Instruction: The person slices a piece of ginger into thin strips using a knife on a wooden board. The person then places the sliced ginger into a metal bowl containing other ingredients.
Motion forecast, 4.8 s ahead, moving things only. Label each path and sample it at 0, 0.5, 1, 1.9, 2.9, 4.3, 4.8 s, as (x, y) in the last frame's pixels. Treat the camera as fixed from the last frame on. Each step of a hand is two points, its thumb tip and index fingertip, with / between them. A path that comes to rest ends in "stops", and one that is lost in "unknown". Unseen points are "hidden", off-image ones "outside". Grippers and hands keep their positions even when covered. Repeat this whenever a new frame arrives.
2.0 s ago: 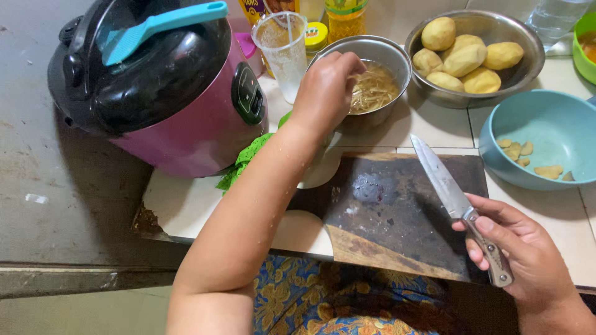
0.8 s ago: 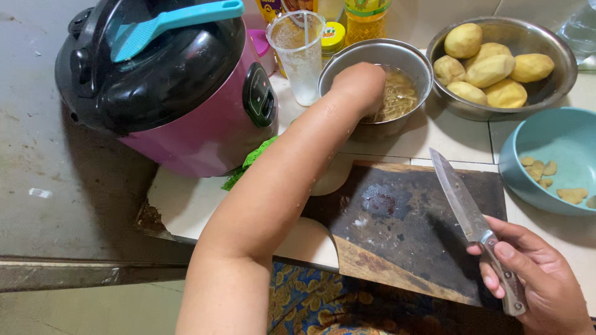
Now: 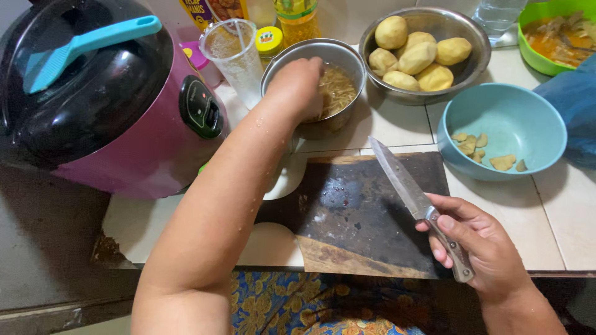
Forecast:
kitchen knife: (421, 207) (445, 196) (539, 173) (524, 157) (442, 177) stops
light blue plastic bowl: (502, 131) (502, 131) (495, 129) (411, 173) (374, 189) (368, 192) (366, 193)
handful of ginger slices: (499, 161) (499, 161) (498, 162) (392, 204) (362, 219) (381, 224) (383, 224)
left hand: (313, 99)/(319, 83) (361, 90)/(362, 77) (469, 181)/(486, 164) (343, 237)/(358, 224) (328, 204)/(330, 197) (370, 233)/(377, 223) (369, 226)/(379, 219)
right hand: (446, 219)/(427, 199) (459, 218)/(448, 200) (525, 193)/(517, 198) (510, 185)/(478, 179) (411, 211)/(423, 211) (411, 209)/(423, 210) (412, 208)/(413, 208)

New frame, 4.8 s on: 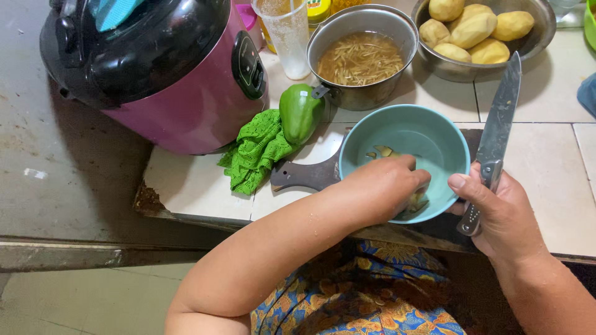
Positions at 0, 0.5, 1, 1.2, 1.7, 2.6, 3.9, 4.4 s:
kitchen knife: (494, 149) (492, 151) (493, 152) (493, 154) (506, 159) outside (457, 188) (459, 193)
light blue plastic bowl: (404, 164) (404, 165) (406, 163) (406, 162) (423, 152) (564, 117) stops
handful of ginger slices: (416, 200) (412, 204) (421, 201) (427, 199) (445, 193) (392, 153) (384, 159) (392, 154)
left hand: (408, 194)/(419, 187) (403, 207)/(422, 195) (428, 212)/(435, 205) (440, 210)/(436, 203) (447, 210)/(448, 194) (386, 162)/(388, 156) (378, 164)/(375, 160) (379, 144)/(386, 140)
right hand: (458, 177)/(458, 178) (457, 178)/(447, 171) (460, 177)/(448, 172) (461, 175)/(454, 178) (476, 169)/(464, 169) outside (451, 210)/(444, 209) (469, 199)/(460, 185)

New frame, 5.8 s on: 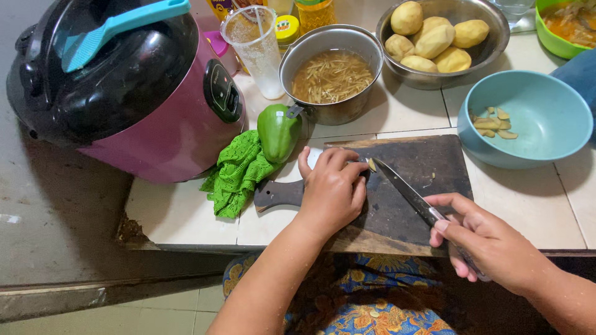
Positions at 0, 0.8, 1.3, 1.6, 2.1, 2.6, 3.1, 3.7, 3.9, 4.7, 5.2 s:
kitchen knife: (426, 213) (418, 203) (413, 206) (411, 203) (413, 203) (407, 196) (408, 201) (419, 203) (415, 201) (402, 209) (400, 212)
handful of ginger slices: (369, 165) (365, 164) (363, 163) (362, 163) (361, 163) (361, 163) (362, 165) (363, 166) (363, 167) (339, 176) (343, 180)
left hand: (362, 180)/(364, 171) (360, 186)/(366, 167) (362, 186)/(366, 167) (362, 186)/(365, 167) (362, 186)/(363, 168) (361, 187)/(362, 169) (361, 187)/(362, 170) (361, 187)/(362, 171) (362, 188)/(362, 174) (341, 192)/(330, 160) (339, 188)/(337, 168)
right hand: (438, 222)/(430, 205) (434, 218)/(420, 191) (428, 220)/(413, 194) (426, 218)/(411, 193) (425, 214)/(410, 189) (418, 206)/(401, 180) (423, 212)/(408, 189) (434, 216)/(418, 194) (432, 213)/(414, 188) (421, 226)/(404, 198) (417, 227)/(401, 201)

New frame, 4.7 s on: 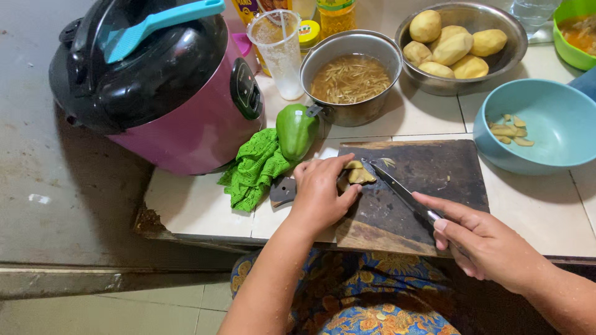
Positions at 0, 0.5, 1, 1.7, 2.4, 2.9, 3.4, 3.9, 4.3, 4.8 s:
kitchen knife: (419, 209) (417, 212) (414, 209) (416, 210) (418, 210) (413, 210) (414, 210) (410, 209) (408, 209) (405, 212)
left hand: (360, 188)/(351, 156) (358, 184)/(357, 165) (352, 174)/(362, 158) (355, 161)/(353, 152) (358, 178)/(351, 168) (366, 181)/(357, 164) (370, 185)/(361, 165) (368, 183)/(364, 174) stops
right hand: (438, 226)/(421, 199) (434, 227)/(418, 201) (434, 227)/(418, 201) (434, 226)/(420, 202) (435, 226)/(419, 201) (433, 231)/(418, 203) (429, 231)/(417, 202) (423, 230)/(411, 200) (421, 231)/(409, 202) (417, 232)/(403, 201)

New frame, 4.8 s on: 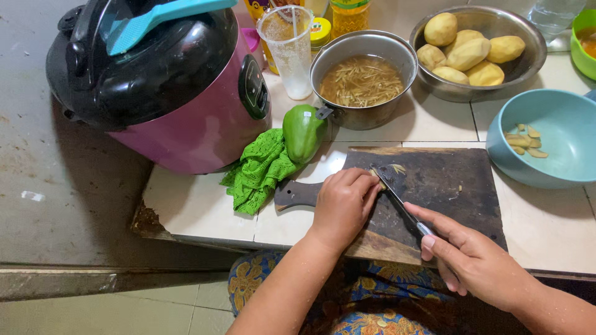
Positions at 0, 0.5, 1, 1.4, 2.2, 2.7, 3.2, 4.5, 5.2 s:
left hand: (378, 188)/(375, 182) (378, 190)/(375, 184) (377, 191)/(374, 186) (376, 191)/(373, 188) (377, 192)/(372, 189) (376, 192)/(373, 189) (377, 192)/(373, 190) stops
right hand: (426, 243)/(412, 210) (429, 238)/(418, 210) (434, 241)/(418, 210) (429, 243)/(414, 209) (424, 244)/(409, 211) (415, 229)/(399, 198) (422, 240)/(406, 208) (412, 232)/(394, 200) (429, 240)/(413, 208)

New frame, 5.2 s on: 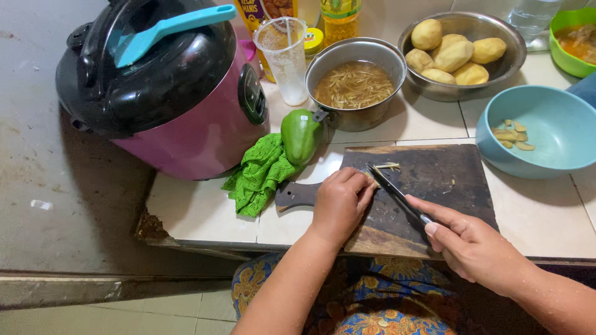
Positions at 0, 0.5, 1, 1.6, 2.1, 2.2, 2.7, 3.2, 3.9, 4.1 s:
kitchen knife: (415, 212) (412, 215) (403, 207) (419, 208) (414, 216) (413, 215) (403, 207) (407, 209) (409, 216) (401, 209)
right hand: (427, 229)/(409, 200) (420, 228)/(403, 200) (413, 219)/(393, 193) (430, 223)/(417, 197) (425, 229)/(410, 203) (427, 230)/(409, 203) (414, 218)/(395, 194) (416, 220)/(397, 197) (419, 227)/(400, 200) (412, 219)/(392, 195)

